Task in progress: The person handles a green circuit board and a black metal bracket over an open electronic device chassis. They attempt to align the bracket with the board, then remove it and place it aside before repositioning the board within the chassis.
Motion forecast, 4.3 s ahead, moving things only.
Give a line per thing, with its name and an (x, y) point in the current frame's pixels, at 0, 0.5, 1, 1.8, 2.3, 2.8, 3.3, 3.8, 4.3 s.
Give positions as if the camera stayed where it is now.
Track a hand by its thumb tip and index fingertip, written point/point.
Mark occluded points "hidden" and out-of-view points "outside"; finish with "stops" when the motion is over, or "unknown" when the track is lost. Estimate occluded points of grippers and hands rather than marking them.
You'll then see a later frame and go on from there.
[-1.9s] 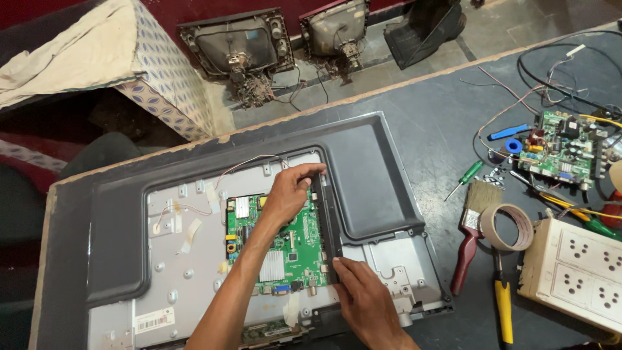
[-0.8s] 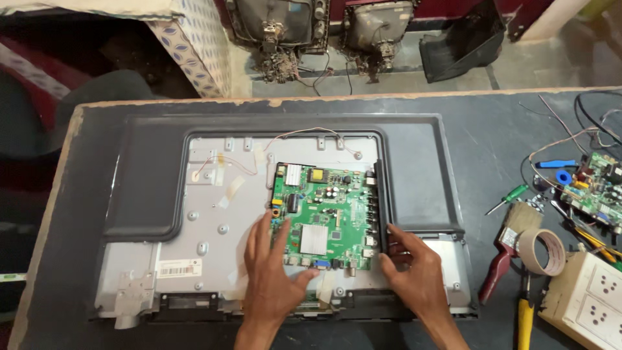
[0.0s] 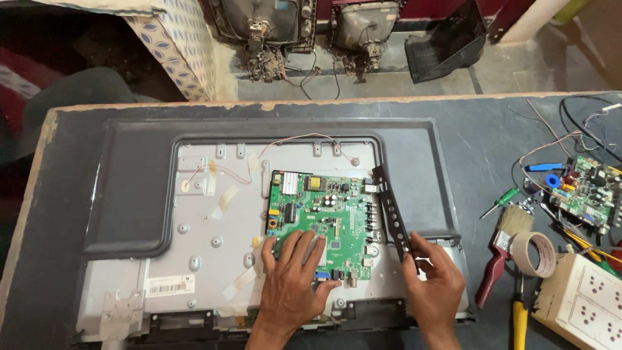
black metal bracket with holes: (393, 216) (402, 207) (382, 219) (383, 199) (380, 197) (405, 204) (380, 230) (378, 218) (377, 209)
left hand: (338, 285)/(319, 239) (343, 287)/(324, 244) (346, 281)/(323, 240) (341, 278)/(321, 240) (340, 281)/(318, 237) (341, 279)/(319, 239) (350, 268)/(337, 234) (383, 232)/(375, 201) (376, 221)/(366, 191)
right hand: (407, 255)/(414, 232) (414, 250)/(419, 232) (384, 268)/(389, 243) (379, 251)/(386, 223) (379, 253)/(383, 220) (412, 255)/(427, 225) (390, 283)/(396, 258) (382, 281)/(386, 258) (379, 272)/(383, 248)

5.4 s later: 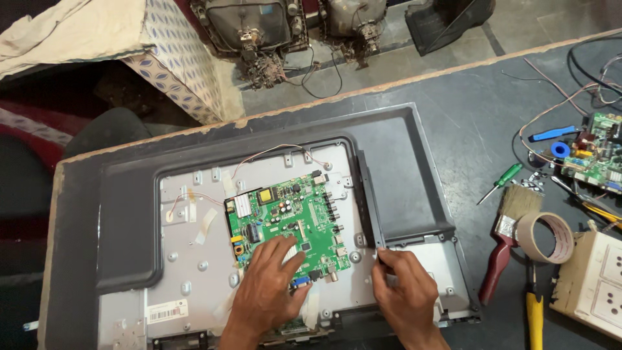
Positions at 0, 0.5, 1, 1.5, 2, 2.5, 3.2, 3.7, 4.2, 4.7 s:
green circuit board with silver heatsink: (286, 232) (286, 237) (283, 233) (282, 233) (284, 233) (284, 233) (280, 238) (262, 247) stops
black metal bracket with holes: (370, 201) (348, 204) (350, 193) (349, 195) (344, 200) (357, 195) (365, 203) (342, 219) (345, 215) (353, 210)
left hand: (304, 290)/(301, 255) (302, 300)/(303, 270) (299, 294)/(300, 262) (298, 293)/(300, 261) (343, 233)/(334, 217) (339, 273)/(336, 232) (304, 290)/(309, 267) (307, 279)/(302, 255) (338, 210)/(328, 184) (352, 207)/(341, 180)
right hand: (379, 261)/(382, 251) (356, 263)/(358, 256) (357, 256)/(355, 239) (358, 259)/(355, 240) (361, 261)/(372, 241) (364, 249)/(370, 236) (377, 261)/(381, 247) (353, 277)/(357, 260) (357, 275)/(359, 255) (363, 270)/(366, 248)

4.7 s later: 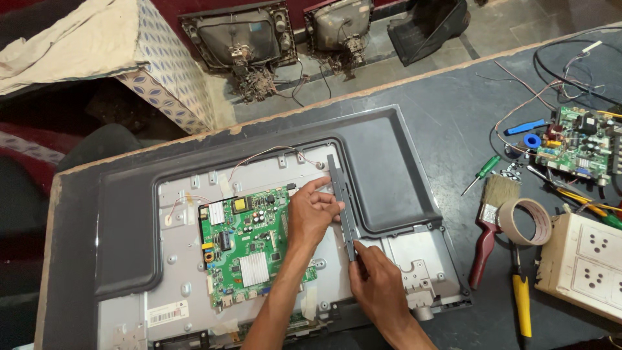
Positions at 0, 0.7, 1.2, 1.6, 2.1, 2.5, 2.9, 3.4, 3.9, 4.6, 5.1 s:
black metal bracket with holes: (343, 207) (342, 205) (339, 201) (329, 205) (331, 204) (332, 209) (338, 210) (340, 208) (339, 194) (338, 193) (336, 187)
left hand: (342, 204)/(330, 180) (340, 203)/(329, 179) (339, 211)/(331, 196) (331, 216)/(322, 202) (328, 213)/(322, 195) (328, 210)/(325, 191) (334, 207)/(331, 189) (336, 204)/(330, 188) (334, 189)/(327, 170) (334, 190)/(327, 171) (329, 184)/(323, 166)
right hand: (354, 263)/(356, 242) (358, 263)/(358, 249) (376, 229)/(376, 215) (370, 234)/(367, 220) (364, 243)/(362, 228) (359, 248)/(358, 234) (356, 251)/(355, 239) (358, 249)/(356, 237) (354, 242)/(354, 231) (354, 244)/(356, 225) (367, 243)/(373, 223)

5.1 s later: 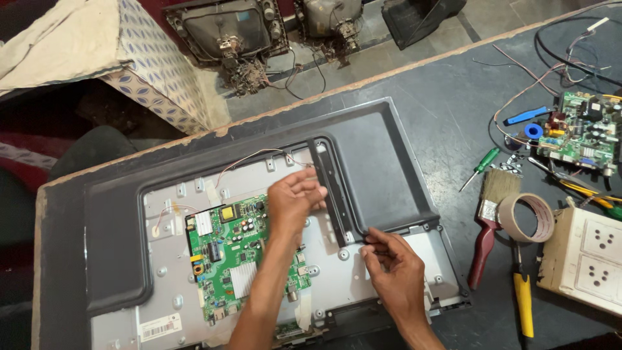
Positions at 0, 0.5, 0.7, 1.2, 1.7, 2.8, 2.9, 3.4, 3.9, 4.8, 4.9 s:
black metal bracket with holes: (330, 192) (331, 201) (334, 210) (335, 212) (323, 215) (352, 227) (356, 229) (364, 232) (366, 219) (342, 219) (343, 220)
left hand: (322, 189)/(315, 170) (325, 200)/(319, 179) (332, 207)/(324, 187) (332, 210)/(325, 190) (319, 214)/(313, 195) (334, 233)/(337, 230) (339, 237)/(346, 233) (357, 246)/(356, 239) (326, 224)/(335, 221) (337, 246)/(338, 235) (340, 246)/(339, 234)
right hand: (364, 250)/(370, 228) (365, 247)/(370, 228) (365, 248)/(370, 228) (365, 249)/(369, 229) (366, 250)/(369, 230) (381, 229)/(369, 218) (380, 230)/(366, 218) (387, 240)/(378, 221) (383, 242)/(382, 207) (377, 197)/(381, 178) (362, 218)/(370, 196)

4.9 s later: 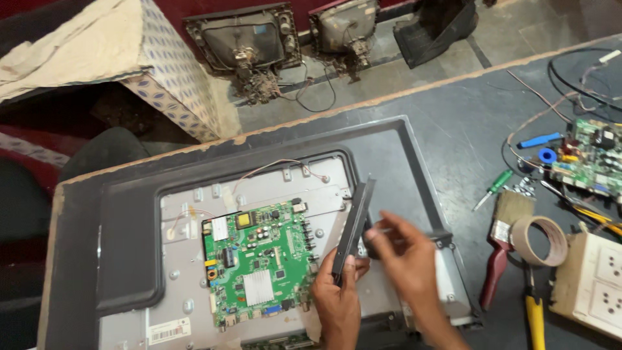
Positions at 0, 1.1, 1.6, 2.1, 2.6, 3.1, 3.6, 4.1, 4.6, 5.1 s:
black metal bracket with holes: (354, 231) (349, 228) (350, 229) (349, 227) (348, 223) (350, 218) stops
left hand: (350, 258)/(349, 245) (344, 231)/(341, 224) (344, 230)/(343, 224) (343, 226)/(341, 220) (340, 224)/(337, 217) (345, 220)/(341, 213) stops
right hand: (373, 230)/(381, 210) (356, 262)/(360, 245) (363, 282)/(373, 252) (367, 289)/(373, 259) (365, 285)/(368, 262) (367, 282)/(370, 265) (364, 275)/(363, 261) stops

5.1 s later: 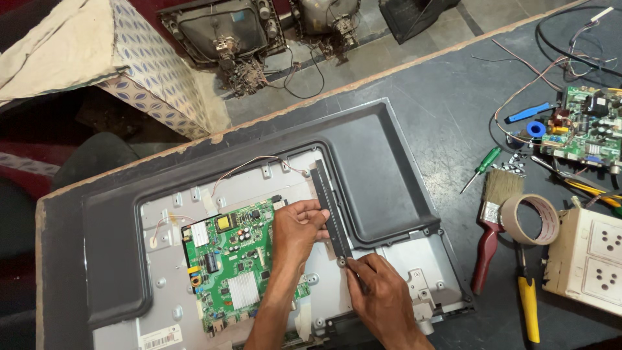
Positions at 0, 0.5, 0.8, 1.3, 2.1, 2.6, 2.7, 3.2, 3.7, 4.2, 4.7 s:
black metal bracket with holes: (331, 211) (331, 209) (295, 226) (324, 204) (327, 206) (329, 205) (329, 205) (317, 210) (328, 207) stops
left hand: (328, 212)/(325, 204) (325, 211)/(323, 202) (288, 230)/(286, 220) (319, 206)/(319, 198) (324, 208)/(324, 202) (325, 207)/(323, 201) (325, 207)/(324, 201) (313, 213)/(311, 203) (323, 210)/(324, 204) (323, 209)/(324, 203) (333, 218)/(324, 210)
right hand: (349, 274)/(349, 260) (348, 276)/(347, 262) (323, 294)/(323, 281) (343, 265)/(344, 255) (346, 268)/(346, 258) (346, 267)/(346, 257) (346, 267)/(346, 257) (340, 278)/(339, 263) (347, 269)/(347, 259) stops

